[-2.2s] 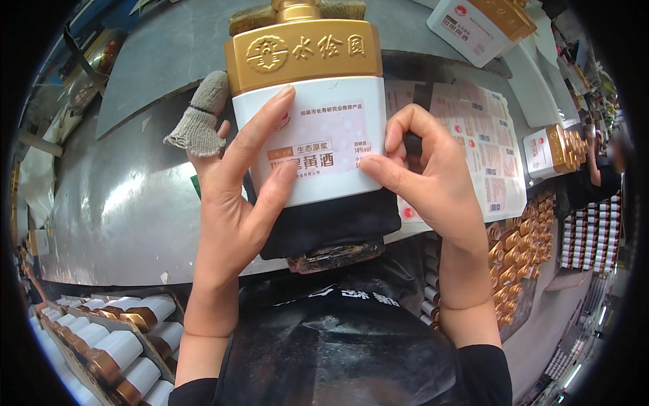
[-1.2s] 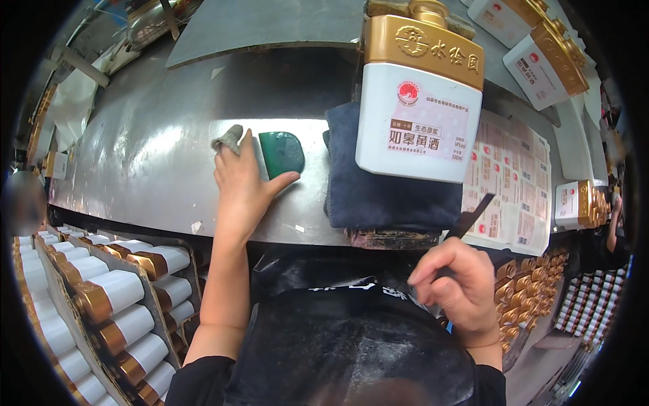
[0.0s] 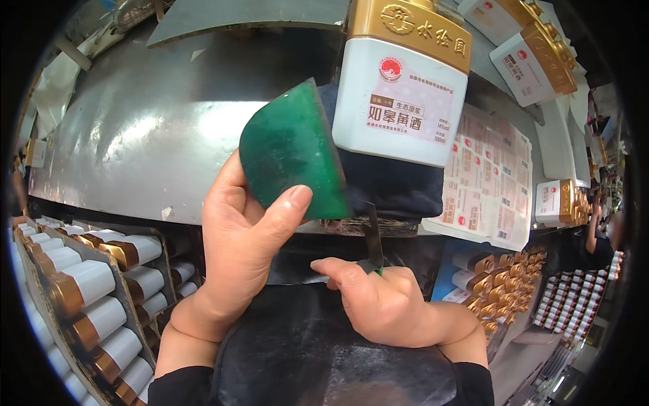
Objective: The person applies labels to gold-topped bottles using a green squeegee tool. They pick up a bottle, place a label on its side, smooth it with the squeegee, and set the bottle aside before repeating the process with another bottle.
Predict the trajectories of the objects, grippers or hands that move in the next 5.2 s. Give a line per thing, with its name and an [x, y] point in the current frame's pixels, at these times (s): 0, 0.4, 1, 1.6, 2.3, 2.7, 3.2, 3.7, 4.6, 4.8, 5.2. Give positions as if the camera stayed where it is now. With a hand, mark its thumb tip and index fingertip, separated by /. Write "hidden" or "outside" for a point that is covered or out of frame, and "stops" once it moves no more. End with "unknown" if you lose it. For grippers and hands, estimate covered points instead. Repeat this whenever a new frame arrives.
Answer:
green squeegee: [294, 154] [308, 155] [316, 161] [281, 151] [290, 220] [295, 219] [297, 217] [237, 156] [254, 129] [244, 124] [244, 124]
thin black metal tool: [373, 239] [375, 234] [381, 233] [374, 250] [403, 257] [388, 252] [389, 252] [472, 208] [413, 189] stops
left hand: [304, 187]/[291, 142] [328, 199]/[304, 145] [338, 212]/[309, 146] [290, 187]/[258, 117] [305, 187]/[330, 162] [317, 195]/[336, 171] [322, 192]/[340, 171] [221, 132]/[234, 118] [225, 128]/[228, 112] [225, 120]/[226, 97] [338, 164]/[375, 136]
right hand: [351, 279]/[328, 260] [348, 274]/[332, 252] [346, 274]/[331, 249] [367, 287]/[343, 279] [390, 285]/[385, 279] [386, 281]/[393, 284] [381, 281]/[388, 279] [413, 243]/[406, 224] [373, 229]/[372, 212] [367, 223]/[377, 218] [371, 221]/[381, 226]

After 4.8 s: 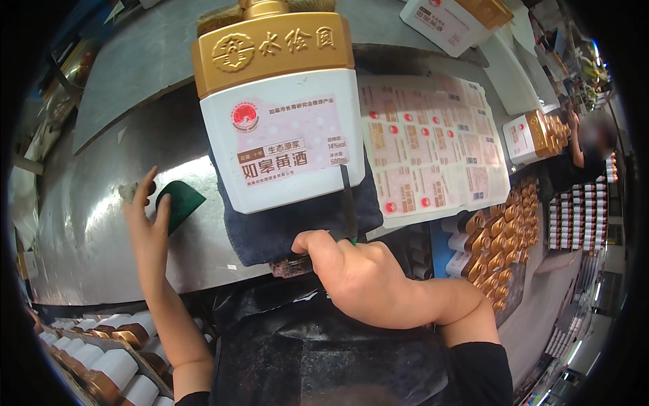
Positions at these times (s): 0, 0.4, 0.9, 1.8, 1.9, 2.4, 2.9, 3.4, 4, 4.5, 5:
thin black metal tool: [349, 203] [351, 207] [347, 207] [349, 206] [349, 206] [350, 205] [349, 205] [346, 203] [398, 137] [386, 137] [355, 209]
left hand: [162, 195]/[156, 173] [252, 221]/[273, 183] [265, 197]/[319, 175] [241, 203]/[280, 175] [240, 208]/[280, 174] [234, 206]/[267, 175] [228, 201]/[258, 173] [207, 202]/[223, 173] [247, 169]/[187, 102] [266, 164]/[199, 95] [211, 173]/[194, 123]
right hand: [313, 254]/[318, 248] [316, 251]/[325, 255] [322, 257]/[327, 262] [307, 254]/[321, 253] [305, 255]/[320, 252] [302, 254]/[321, 252] [300, 255]/[322, 254] [314, 250]/[323, 253] [349, 150]/[375, 140] [341, 157]/[365, 144] [332, 252]/[317, 242]

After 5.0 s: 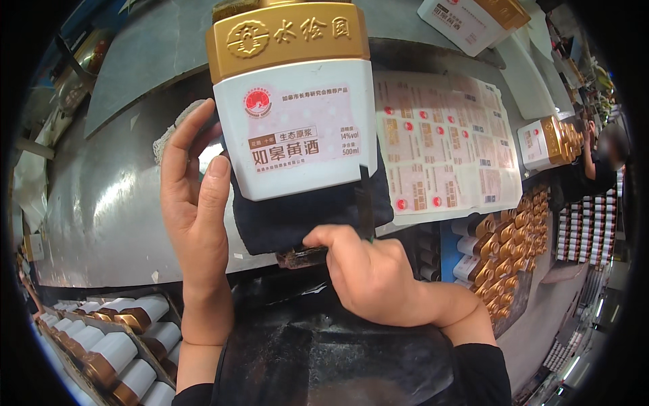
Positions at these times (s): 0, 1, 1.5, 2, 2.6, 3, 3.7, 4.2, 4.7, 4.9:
green squeegee: [177, 200] [177, 200] [177, 200] [177, 200] [163, 237] [401, 208] [295, 158] [403, 153] [273, 146] [358, 79]
thin black metal tool: [366, 203] [359, 194] [360, 194] [343, 178] [438, 230] [551, 156] [427, 174] [420, 160] [414, 148] [541, 46]
right hand: [341, 246]/[325, 235] [330, 242]/[315, 232] [323, 239]/[316, 232] [316, 232]/[308, 227] [363, 292]/[366, 266] [416, 225]/[432, 166] [325, 181]/[291, 174] [421, 160]/[410, 150] [323, 177]/[283, 177] [366, 121]/[339, 105]

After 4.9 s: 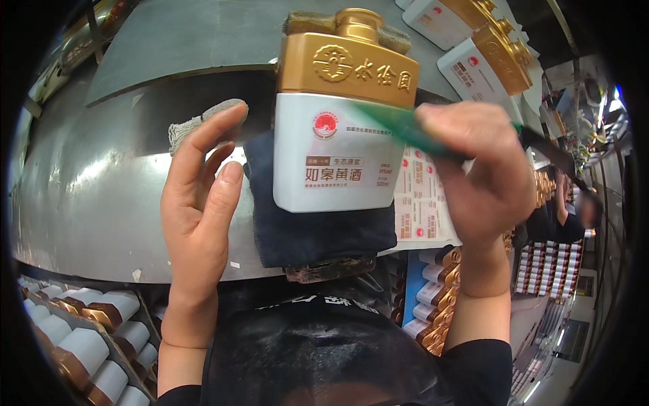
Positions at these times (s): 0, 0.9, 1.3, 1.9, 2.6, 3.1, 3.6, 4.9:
white bottle with gold top: [343, 117] [343, 117] [343, 117] [343, 117] [265, 112] [236, 114] [218, 109] [343, 119]
green squeegee: [401, 126] [441, 237] [455, 231] [446, 223] [451, 277] [440, 278] [438, 275] [456, 140]
thin black metal tool: [548, 150] [489, 193] [493, 198] [475, 189] [472, 221] [452, 240] [457, 245] outside
small strip label: hidden hidden hidden hidden hidden [454, 230] [454, 230] [360, 47]
left hand: [235, 167]/[233, 114] [317, 218]/[367, 185] [270, 222]/[323, 185] [248, 185]/[290, 136] outside outside outside outside/[333, 36]
right hand: [409, 166]/[406, 154] [454, 243]/[453, 219] [468, 230]/[464, 214] [467, 216]/[452, 199] [454, 237]/[443, 238] [438, 250]/[441, 233] [445, 252]/[447, 235] [398, 31]/[392, 43]

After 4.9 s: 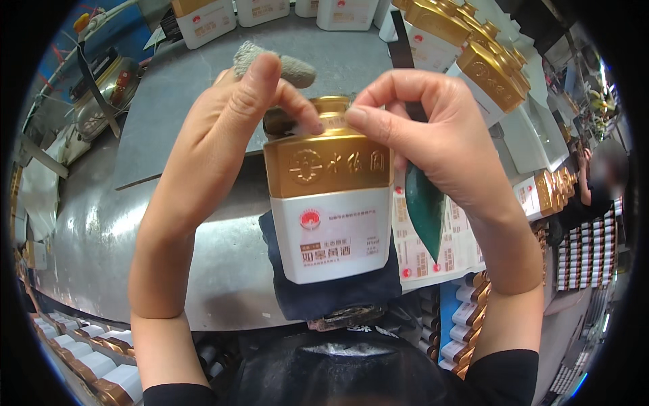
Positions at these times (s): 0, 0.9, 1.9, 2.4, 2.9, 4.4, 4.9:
white bottle with gold top: [331, 201] [331, 201] [331, 201] [331, 201] [331, 201] [322, 197] [318, 195]
green squeegee: [425, 208] [414, 200] [424, 196] [424, 194] [430, 200] [474, 286] [475, 242]
thin black metal tool: [402, 51] [397, 72] [380, 67] [379, 65] [394, 53] [475, 200] [494, 212]
small strip label: [334, 122] [335, 135] [332, 131] [331, 130] [326, 121] hidden hidden
left hand: [279, 65]/[300, 129] [303, 133]/[277, 129] [319, 134]/[302, 113] [319, 140]/[304, 113] [310, 107]/[302, 65] [357, 107]/[344, 94] [307, 114]/[269, 101]
right hand: [350, 117]/[354, 123] [357, 126]/[361, 134] [354, 123]/[358, 135] [348, 121]/[354, 129] [369, 117]/[381, 122] [453, 231]/[451, 236] [483, 229]/[472, 216]

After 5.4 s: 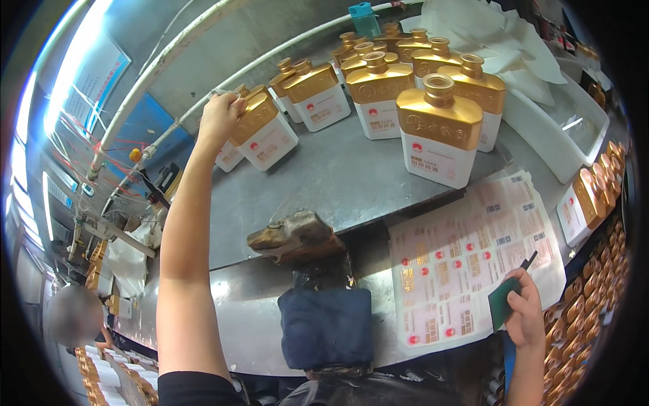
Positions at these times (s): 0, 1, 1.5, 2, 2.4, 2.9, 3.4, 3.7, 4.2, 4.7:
green squeegee: [503, 302] [420, 342] [405, 379] [396, 400] [367, 354] [353, 338] [498, 349] [506, 355] [519, 365] [343, 344]
thin black metal tool: [528, 262] [411, 306] [408, 335] [382, 314] [365, 300] [348, 286] [531, 302] [541, 318] [464, 354] [312, 370]
white bottle with gold top: hidden hidden hidden [142, 377] [281, 330] [300, 296] [295, 286] [284, 283] [306, 293] [287, 299]
label with barcode: hidden hidden hidden hidden hidden hidden [518, 296] [518, 296] [512, 310] [299, 312]
left hand: [241, 101]/[235, 106] outside/[104, 400] [84, 375]/[79, 374] [104, 376]/[85, 344] [244, 298]/[244, 232] [270, 300]/[264, 261] [253, 285]/[263, 272] [230, 282]/[231, 261] [281, 304]/[291, 279] [262, 336]/[257, 288]
right hand: [508, 293]/[508, 274] [421, 343]/[412, 323] [407, 386]/[401, 363] [348, 370]/[336, 365] [312, 338]/[319, 285] [311, 297]/[337, 271] [502, 314]/[503, 299] [512, 335]/[522, 306] [517, 331]/[514, 329] [327, 338]/[306, 324]

